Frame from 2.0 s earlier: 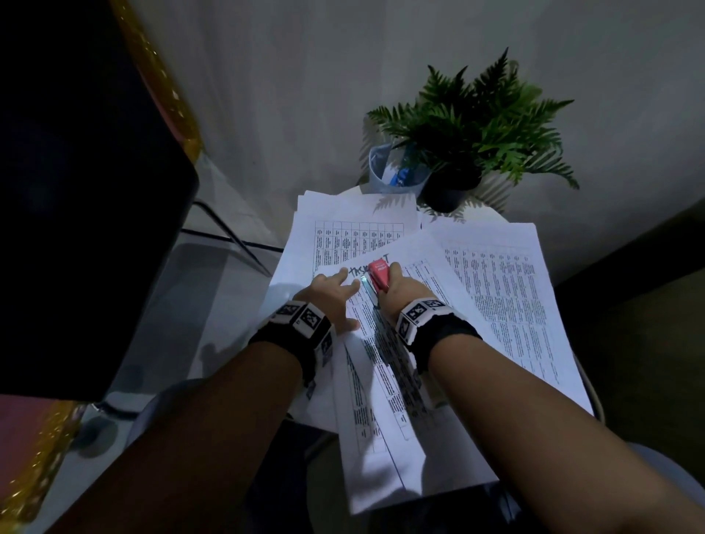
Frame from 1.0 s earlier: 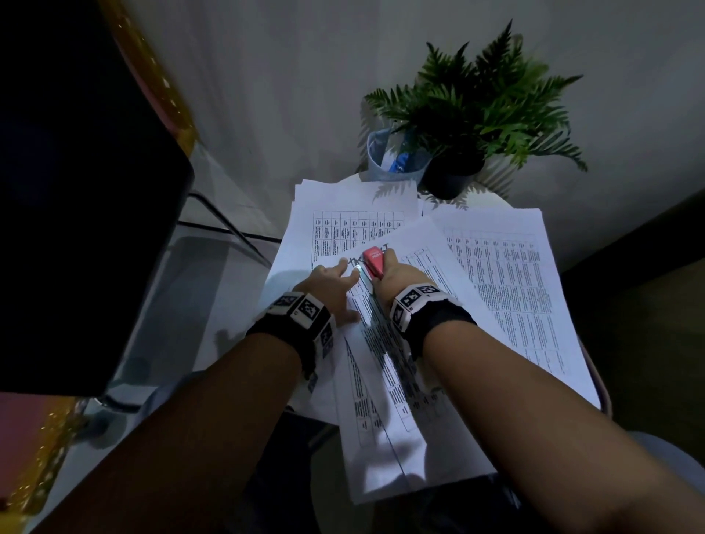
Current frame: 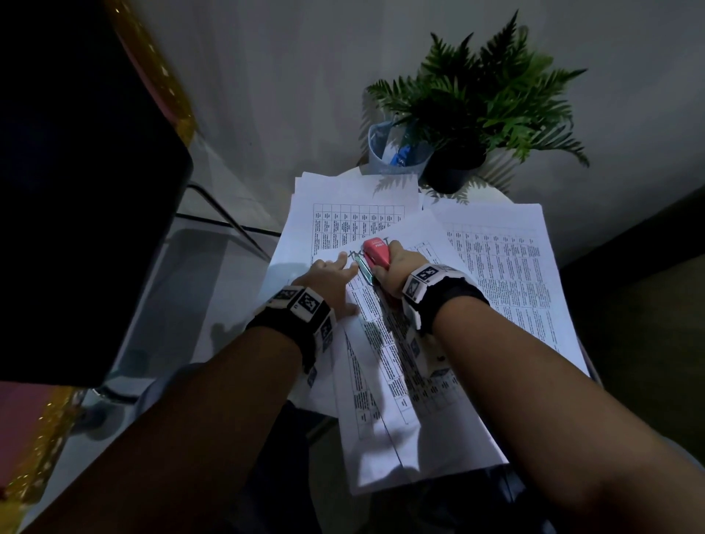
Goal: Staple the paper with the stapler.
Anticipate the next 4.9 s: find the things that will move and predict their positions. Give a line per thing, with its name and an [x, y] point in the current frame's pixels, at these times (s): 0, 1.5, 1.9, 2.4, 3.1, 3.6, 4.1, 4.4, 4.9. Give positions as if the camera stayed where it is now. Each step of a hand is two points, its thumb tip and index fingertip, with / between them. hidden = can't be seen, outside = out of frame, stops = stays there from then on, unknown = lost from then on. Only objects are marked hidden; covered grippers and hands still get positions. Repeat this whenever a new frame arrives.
pink stapler: [378, 254] [407, 249] [408, 248] [404, 246] [404, 245] [407, 246] [460, 243] [485, 257] hidden
paper set headed TASK LIST: [402, 361] [409, 353] [408, 354] [407, 355] [407, 353] [407, 353] [414, 336] [413, 340] [421, 343]
left hand: [361, 312]/[356, 262] [375, 286]/[368, 246] [374, 289]/[375, 249] [376, 286]/[382, 251] [371, 287]/[385, 248] [370, 289]/[384, 249] [374, 271]/[365, 248] [374, 282]/[349, 250] [389, 242]/[380, 243]
right hand: [374, 267]/[388, 257] [407, 261]/[418, 251] [407, 259]/[418, 252] [409, 256]/[416, 247] [405, 256]/[417, 247] [405, 256]/[419, 248] [450, 247]/[471, 248] [478, 270]/[502, 261] [436, 248]/[438, 258]

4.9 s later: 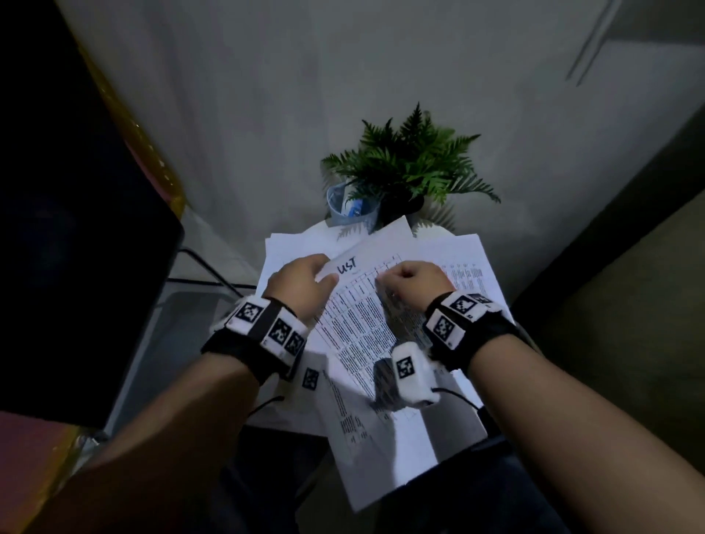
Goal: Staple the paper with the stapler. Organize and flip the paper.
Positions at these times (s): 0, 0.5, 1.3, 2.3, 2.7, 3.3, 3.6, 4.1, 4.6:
paper set headed TASK LIST: [377, 355] [392, 356] [391, 356] [390, 373] [399, 363] [413, 335] [394, 258] [385, 266] [374, 253]
left hand: [340, 273]/[336, 276] [359, 292]/[364, 292] [360, 285]/[359, 287] [365, 287]/[364, 293] [354, 271]/[351, 271] [381, 237]/[374, 228] [334, 167]/[290, 135] [331, 235]/[301, 213] [323, 209]/[333, 193]
right hand: [379, 275]/[384, 284] [386, 286]/[388, 296] [386, 290]/[386, 296] [436, 259]/[439, 262] [577, 284]/[571, 289] [478, 277]/[491, 249] [454, 216]/[455, 202] [443, 236]/[470, 206] [436, 213]/[494, 108]

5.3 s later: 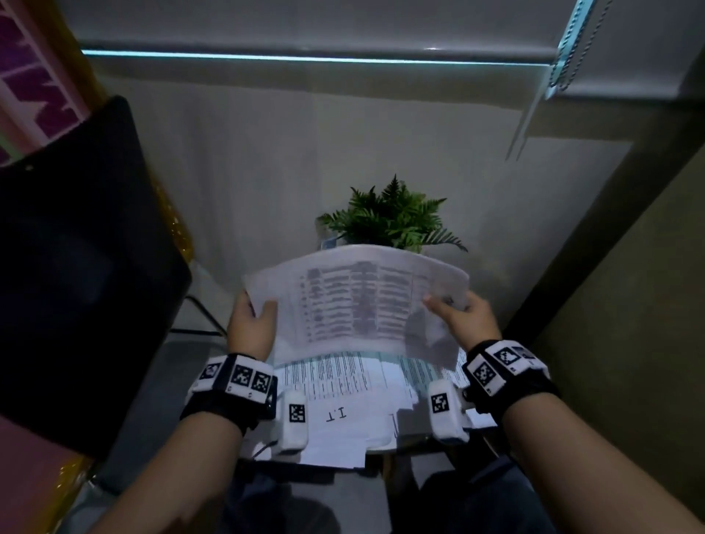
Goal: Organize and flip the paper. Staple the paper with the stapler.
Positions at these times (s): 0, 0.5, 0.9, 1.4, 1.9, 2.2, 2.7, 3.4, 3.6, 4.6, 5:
pink stapler: hidden hidden hidden [421, 326] [455, 277] [446, 287] [437, 282] [453, 308] [426, 331] [458, 326] [429, 333]
paper set headed TASK LIST: [355, 306] [349, 331] [342, 363] [335, 366] [342, 364] [347, 370] [354, 364] [358, 308] [374, 306] [427, 334] [427, 334]
paper set marked I.T: [334, 385] [334, 385] [334, 385] [334, 385] [334, 385] [334, 385] [334, 385] [334, 385] [334, 385] [334, 385] [331, 306]
left hand: [272, 301]/[261, 291] [262, 290]/[234, 278] [355, 288]/[365, 276] [347, 302]/[356, 289] [357, 303]/[368, 289] [364, 308]/[377, 291] [378, 313]/[389, 297] [309, 257]/[307, 258] [325, 258]/[325, 251] [303, 361]/[259, 339] [285, 347]/[274, 347]
right hand: [424, 298]/[429, 294] [423, 293]/[424, 288] [378, 311]/[380, 311] [416, 332]/[431, 330] [438, 277]/[446, 274] [419, 260]/[445, 274] [438, 256]/[427, 271] [433, 287]/[438, 287] [415, 306]/[410, 323] [439, 313]/[453, 332] [409, 319]/[420, 335]

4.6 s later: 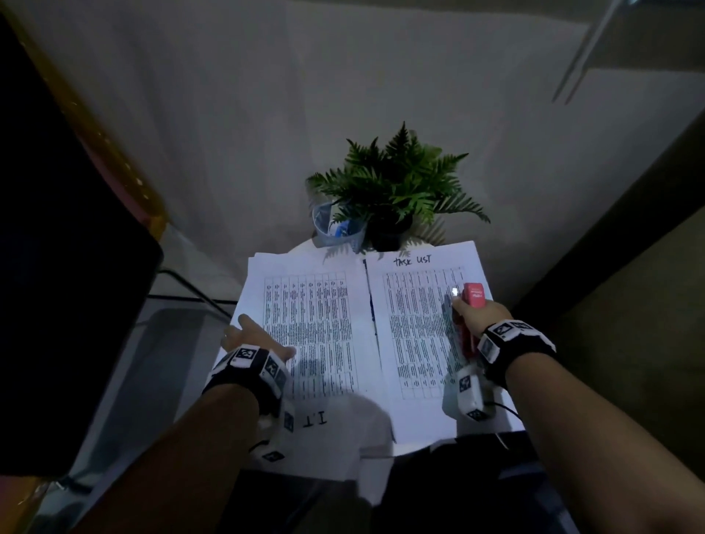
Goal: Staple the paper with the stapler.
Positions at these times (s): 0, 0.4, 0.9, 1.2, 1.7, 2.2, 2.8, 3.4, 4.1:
pink stapler: [473, 309] [438, 322] [396, 325] [442, 308] [455, 293] [358, 336] [331, 332] [325, 325] [334, 327]
paper set marked I.T: [308, 347] [308, 348] [307, 325] [338, 334] [371, 394] [362, 413] [369, 421] stops
left hand: [292, 351]/[242, 325] [271, 336]/[259, 335] [262, 336]/[264, 330] [280, 331]/[264, 319] [305, 332]/[296, 314] [303, 362]/[299, 319] [309, 373]/[310, 333] stops
right hand: [452, 297]/[466, 317] [416, 309]/[429, 325] [380, 301]/[376, 312] [412, 283]/[409, 295] [425, 270]/[435, 283] [339, 341]/[369, 329] [330, 341]/[341, 326] [323, 335]/[335, 324] [333, 335]/[345, 325]

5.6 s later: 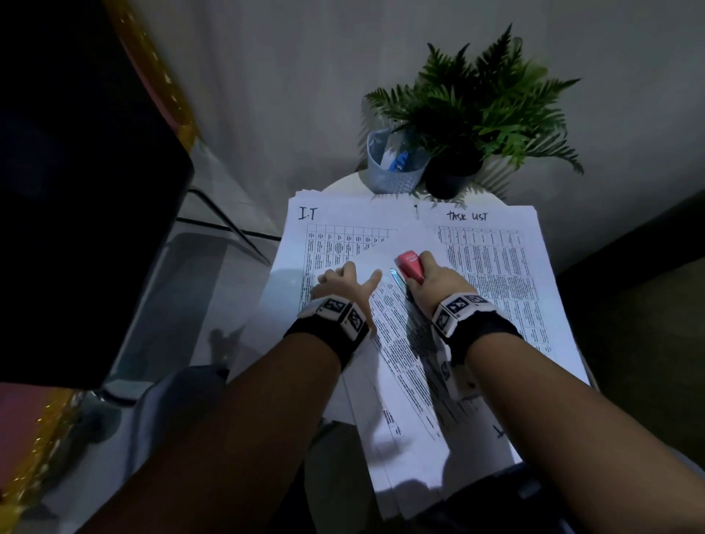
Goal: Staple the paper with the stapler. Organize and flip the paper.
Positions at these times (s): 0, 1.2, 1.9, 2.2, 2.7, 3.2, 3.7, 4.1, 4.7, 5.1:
pink stapler: [410, 268] [402, 257] [441, 265] [481, 269] [496, 277] stops
paper set marked I.T: [416, 374] [418, 375] [419, 361] [418, 351] [421, 360] [439, 365] [450, 373] [450, 374] [447, 359] [459, 360]
left hand: [372, 329]/[375, 268] [371, 331]/[375, 270] [362, 307]/[353, 263] [356, 302]/[329, 263] [363, 275]/[368, 265] [389, 295]/[404, 290] [409, 305]/[424, 300] [419, 286]/[423, 285] [398, 271]/[405, 271] [386, 262]/[386, 259]
right hand: [410, 277]/[421, 265] [401, 269]/[414, 259] [441, 276]/[454, 264] [478, 283]/[502, 271] [408, 270]/[402, 276] [415, 284]/[417, 293] [430, 299]/[439, 319] [438, 298]/[432, 319] [521, 276]/[520, 291] [701, 294]/[686, 297]

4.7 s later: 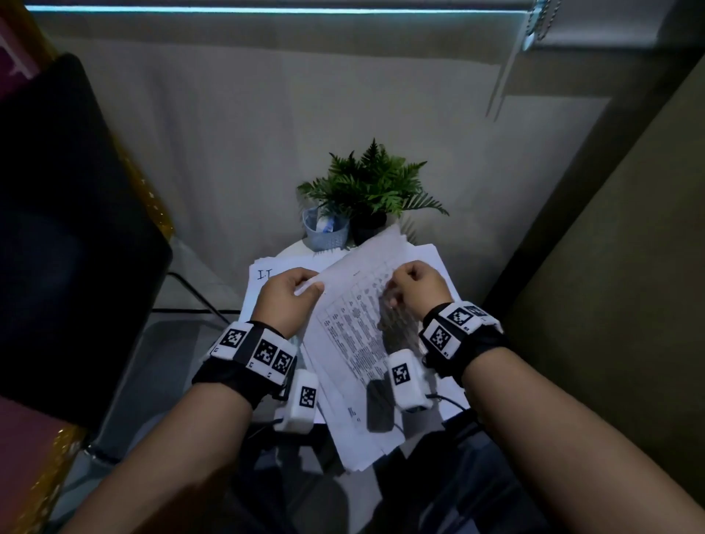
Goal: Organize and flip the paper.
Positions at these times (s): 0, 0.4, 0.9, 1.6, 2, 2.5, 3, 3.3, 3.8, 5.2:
paper set marked I.T: [361, 336] [375, 341] [382, 337] [345, 335] [340, 335] [343, 336] [344, 332] [343, 332] [343, 334] [365, 312]
left hand: [318, 283]/[323, 282] [311, 280]/[313, 280] [320, 277]/[324, 277] [315, 278]/[307, 291] [315, 284]/[316, 298] [322, 287]/[326, 296] [320, 266]/[318, 287] [325, 253]/[326, 265] [324, 260]/[318, 278] [328, 235]/[321, 231]
right hand: [397, 274]/[396, 282] [519, 271]/[516, 276] [501, 270]/[501, 278] [360, 255]/[366, 244] [329, 284]/[338, 295] [332, 276]/[336, 284] [337, 273]/[339, 279] [340, 263]/[340, 268] [340, 262]/[342, 265] [424, 254]/[436, 224]

